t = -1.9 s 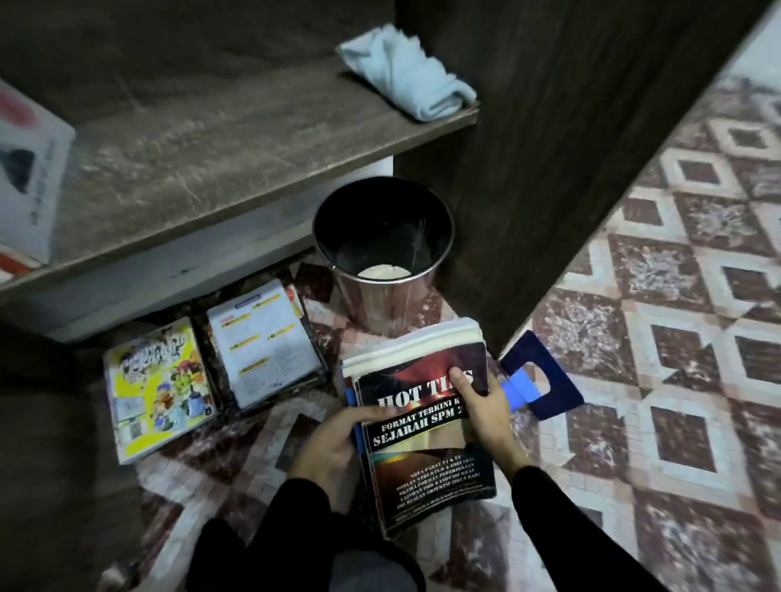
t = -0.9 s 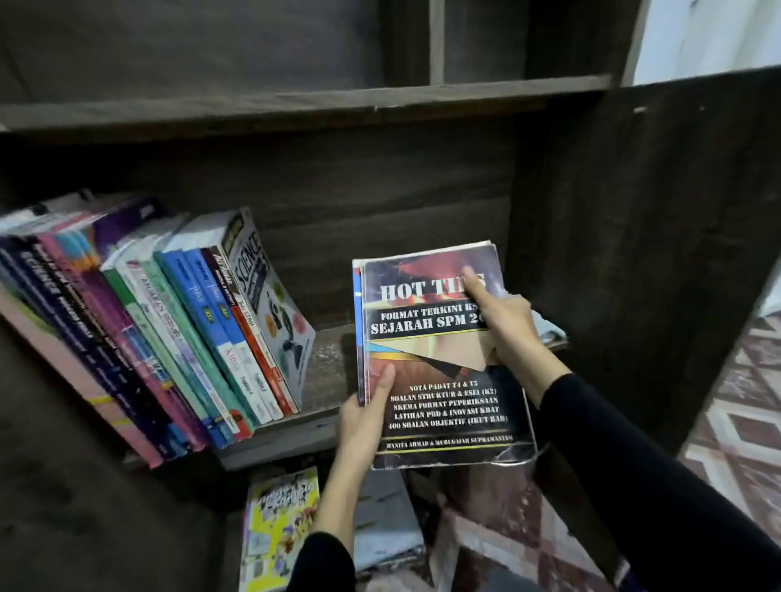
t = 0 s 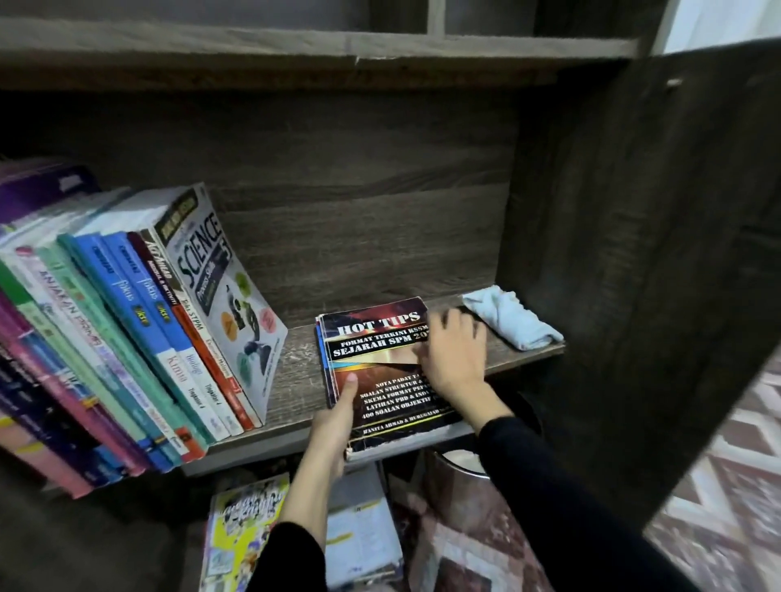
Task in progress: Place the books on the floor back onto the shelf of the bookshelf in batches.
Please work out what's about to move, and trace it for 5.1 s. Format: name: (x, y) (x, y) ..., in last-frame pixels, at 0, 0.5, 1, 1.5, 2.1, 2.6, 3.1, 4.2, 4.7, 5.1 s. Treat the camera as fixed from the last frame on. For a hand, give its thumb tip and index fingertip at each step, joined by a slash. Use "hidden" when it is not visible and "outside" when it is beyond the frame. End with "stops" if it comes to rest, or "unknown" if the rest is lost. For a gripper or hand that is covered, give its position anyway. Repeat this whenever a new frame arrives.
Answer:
black Hot Tips Sejarah book: (388, 369) (399, 351) (554, 305) (497, 426) hidden hidden (486, 431) stops
blue Fokus Kimia book: (323, 360) (331, 345) (428, 317) (436, 356) (449, 350) (449, 350) (443, 349) (406, 295) (260, 274) (230, 299)
blue Fokus Fizik book: hidden (394, 418) (440, 417) (481, 416) (490, 411) (473, 421) (458, 362) stops
left hand: (356, 368)/(358, 397) (370, 343)/(384, 364) (393, 335)/(405, 357) (397, 352)/(373, 367) (410, 355)/(390, 341) (413, 362)/(398, 348) (417, 368)/(409, 372) (355, 342)/(362, 351) (286, 183)/(218, 102) (209, 264)/(160, 200)
right hand: (412, 338)/(431, 313) (415, 421)/(408, 362) (467, 323)/(490, 313) (462, 376)/(471, 386) (471, 375)/(476, 383) (479, 374)/(555, 393) (483, 357)/(523, 350) (446, 327)/(444, 299) (283, 361)/(295, 304) (243, 396)/(242, 332)

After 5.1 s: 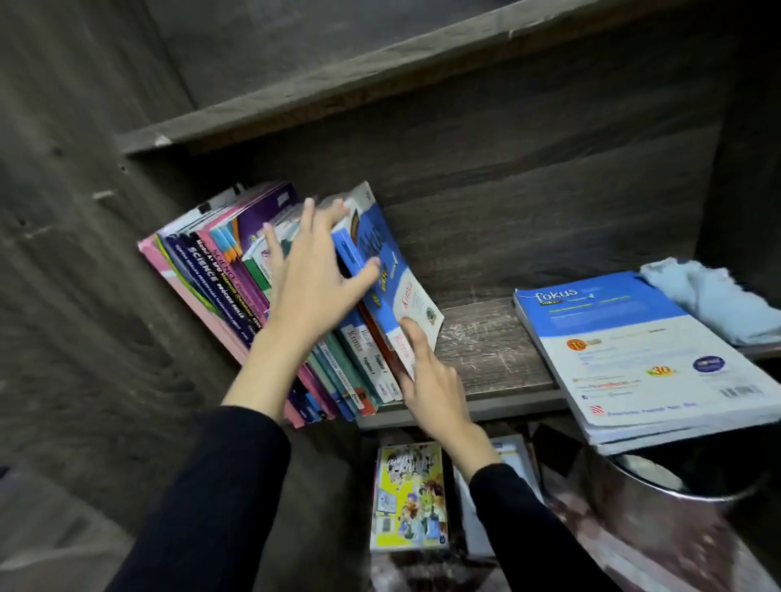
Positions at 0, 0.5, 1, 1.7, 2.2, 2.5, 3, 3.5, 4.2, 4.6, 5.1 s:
blue Fokus Fizik book: (635, 354) (635, 354) (635, 354) (635, 354) (616, 351) (618, 354) (606, 343) (579, 321) (414, 254) (400, 280) (409, 295)
left hand: (377, 255)/(342, 205) (376, 272)/(353, 204) (374, 258)/(347, 202) (489, 277)/(495, 255) (582, 386)/(545, 406) (571, 385)/(559, 392) (542, 352)/(544, 361) (514, 355)/(518, 360) (425, 170)/(343, 109) (382, 255)/(355, 200) (392, 283)/(365, 201)
right hand: (404, 368)/(402, 313) (414, 403)/(414, 342) (415, 383)/(422, 339) (616, 318)/(619, 315) (687, 372)/(742, 373) (681, 377)/(746, 366) (656, 351)/(681, 365) (618, 357)/(614, 322) (449, 358)/(442, 290) (414, 376)/(406, 312) (429, 413)/(424, 336)

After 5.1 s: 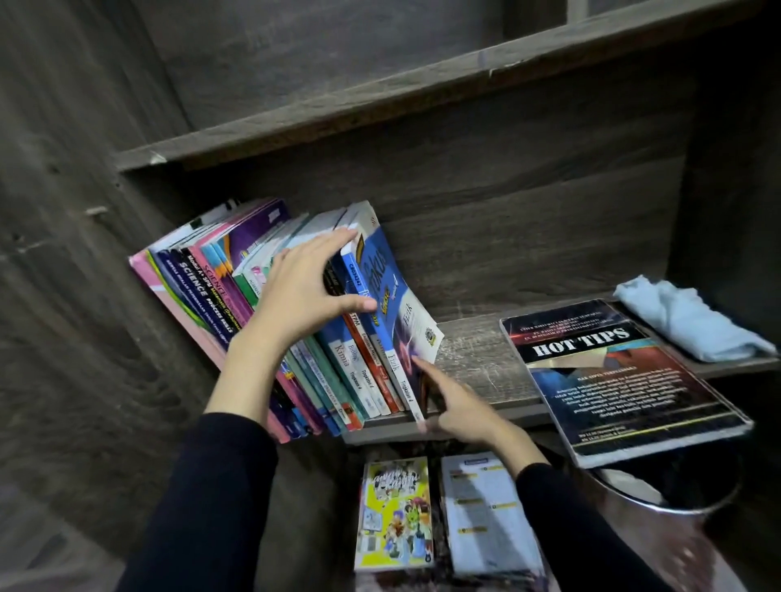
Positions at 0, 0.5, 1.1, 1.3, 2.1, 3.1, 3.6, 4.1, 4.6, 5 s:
black Hot Tips Sejarah book: (613, 378) (613, 378) (613, 378) (613, 378) (594, 377) (472, 257) (402, 303) stops
left hand: (380, 299)/(355, 220) (378, 285)/(353, 222) (374, 287)/(330, 227) (454, 323)/(433, 307) (548, 396)/(540, 403) (466, 221)/(372, 180) (396, 293)/(371, 239) (397, 295)/(368, 227) (381, 296)/(322, 207) (373, 295)/(327, 229)
right hand: (416, 428)/(411, 351) (423, 403)/(416, 356) (452, 385)/(434, 347) (570, 338)/(568, 320) (707, 384)/(699, 390) (491, 337)/(504, 314) (402, 373)/(409, 329) (417, 404)/(414, 341) (418, 399)/(423, 354) (406, 377)/(422, 338)

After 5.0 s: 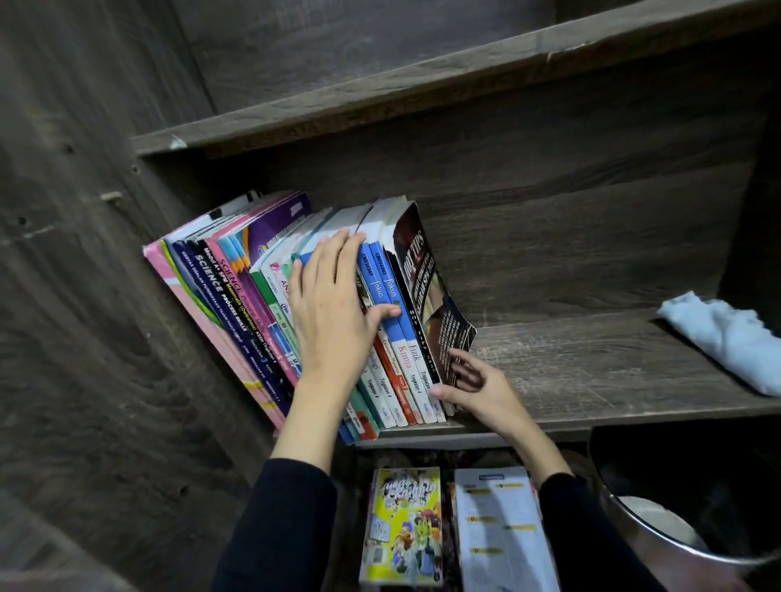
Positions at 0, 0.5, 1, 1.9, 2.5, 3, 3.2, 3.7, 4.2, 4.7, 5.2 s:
black Hot Tips Sejarah book: (430, 303) (430, 303) (430, 303) (430, 303) (447, 350) (454, 350) (456, 346) (444, 361) (424, 322) (428, 315) (428, 315)
blue Fokus Kimia book: (395, 332) (374, 298) (369, 330) (39, 486) (127, 432) (300, 317) (347, 306) (355, 330) (367, 342) (375, 330) (347, 284)
blue Fokus Fizik book: (409, 330) (409, 330) (409, 330) (409, 330) (426, 342) (441, 342) (441, 333) (423, 342) (413, 325) (409, 327) (423, 363)
left hand: (397, 300)/(352, 226) (411, 310)/(360, 263) (408, 352)/(319, 319) (44, 491)/outside (171, 432)/(79, 377) (316, 314)/(239, 255) (361, 328)/(307, 280) (370, 322)/(329, 307) (388, 404)/(365, 369) (392, 364)/(363, 357) (383, 249)/(377, 223)
right hand: (428, 390)/(445, 346) (427, 380)/(444, 344) (432, 381)/(444, 346) (338, 295)/(329, 225) (382, 273)/(382, 240) (411, 271)/(409, 236) (411, 273)/(411, 236) (373, 272)/(362, 231) (411, 341)/(424, 297) (442, 390)/(443, 362) (444, 399)/(446, 377)

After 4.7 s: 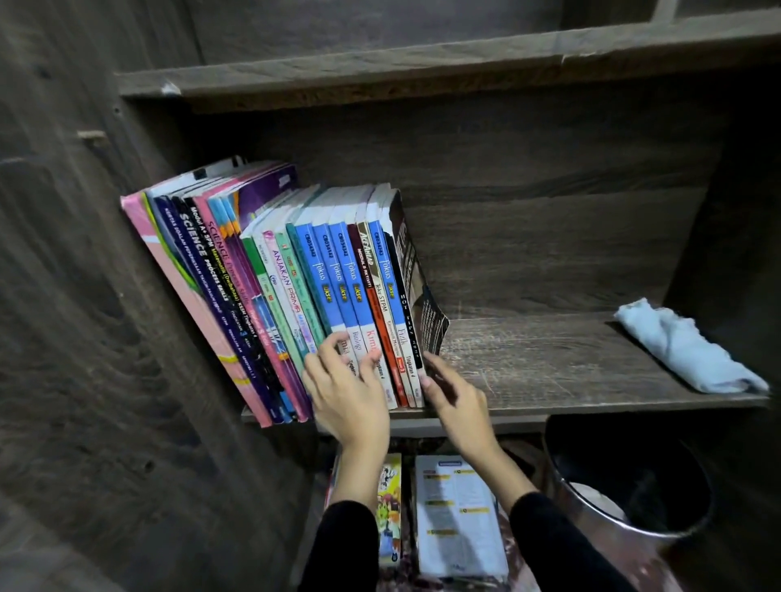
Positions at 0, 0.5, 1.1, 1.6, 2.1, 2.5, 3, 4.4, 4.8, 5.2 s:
black Hot Tips Sejarah book: (415, 293) (415, 293) (415, 293) (415, 293) (415, 293) (415, 293) (433, 330) (430, 357) (416, 289) (416, 289)
blue Fokus Fizik book: (395, 311) (409, 346) (389, 270) (386, 313) (323, 346) (61, 341) (173, 320) (365, 312) (375, 320) (373, 308)
left hand: (376, 347)/(347, 338) (382, 229)/(376, 203) (406, 294)/(382, 241) (423, 352)/(347, 315) (314, 363)/(254, 305) (74, 379)/outside (177, 356)/(116, 278) (377, 309)/(350, 310) (389, 375)/(365, 342) (379, 355)/(369, 347)
right hand: (422, 375)/(423, 349) (420, 385)/(424, 363) (426, 378)/(426, 361) (431, 371)/(428, 353) (424, 377)/(427, 370) (375, 254)/(412, 210) (398, 255)/(422, 204) (373, 263)/(396, 213) (415, 372)/(414, 334) (420, 393)/(425, 359)

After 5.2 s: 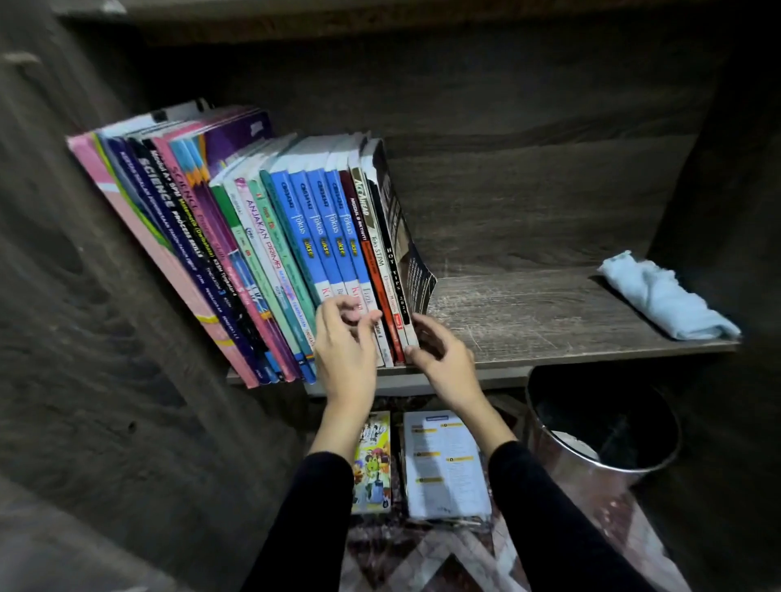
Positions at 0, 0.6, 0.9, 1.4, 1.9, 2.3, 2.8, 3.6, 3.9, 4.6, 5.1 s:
book stack with yellow cartoon cover: (371, 464) (371, 464) (371, 464) (371, 464) (371, 464) (357, 459) (363, 472) (583, 483) (615, 376) (545, 356) (542, 350)
left hand: (366, 312)/(354, 303) (372, 311)/(353, 302) (370, 311)/(355, 303) (323, 429)/(323, 427) (332, 479)/(304, 486) (330, 480)/(313, 501) (348, 467)/(340, 488) (535, 461)/(530, 493) (575, 373)/(575, 394) (527, 357)/(526, 372) (519, 350)/(529, 364)
right hand: (408, 348)/(412, 315) (412, 344)/(412, 308) (412, 354)/(412, 306) (408, 447)/(414, 438) (373, 478)/(395, 474) (368, 475)/(387, 485) (376, 477)/(370, 480) (593, 478)/(592, 472) (635, 373)/(631, 375) (560, 362)/(603, 331) (559, 415)/(559, 361)

